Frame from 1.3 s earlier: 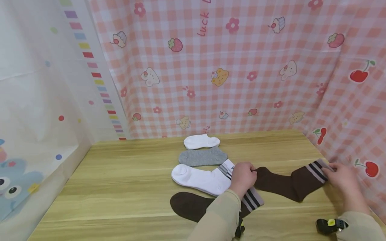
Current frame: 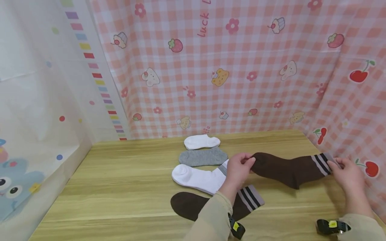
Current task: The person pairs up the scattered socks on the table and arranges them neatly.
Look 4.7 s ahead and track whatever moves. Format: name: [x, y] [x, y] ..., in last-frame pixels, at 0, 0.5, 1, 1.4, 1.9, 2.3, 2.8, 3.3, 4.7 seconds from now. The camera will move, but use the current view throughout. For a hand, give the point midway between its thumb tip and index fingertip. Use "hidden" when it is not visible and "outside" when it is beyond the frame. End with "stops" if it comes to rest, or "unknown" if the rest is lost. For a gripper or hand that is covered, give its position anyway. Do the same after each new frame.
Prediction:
brown sock with gray striped cuff: [292, 170] [289, 167] [284, 165] [281, 165] [273, 164] [267, 166] [258, 168] [249, 173] [229, 190]
left hand: [251, 157] [248, 155] [242, 151] [238, 150] [230, 149] [224, 149] [215, 152] [206, 156] [187, 167]
right hand: [326, 159] [326, 157] [322, 153] [317, 149] [311, 146] [306, 147] [297, 152] [287, 156] [265, 171]

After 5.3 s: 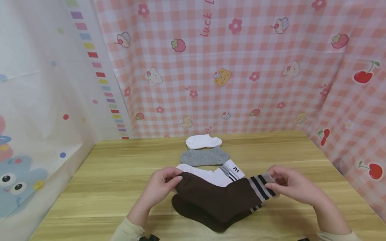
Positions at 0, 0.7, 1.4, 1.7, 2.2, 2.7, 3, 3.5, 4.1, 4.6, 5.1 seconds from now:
brown sock with gray striped cuff: [224, 202] [219, 211] stops
left hand: [183, 175] [181, 186] [181, 189] [181, 189] [178, 191] [176, 192] stops
right hand: [262, 182] [254, 191] stops

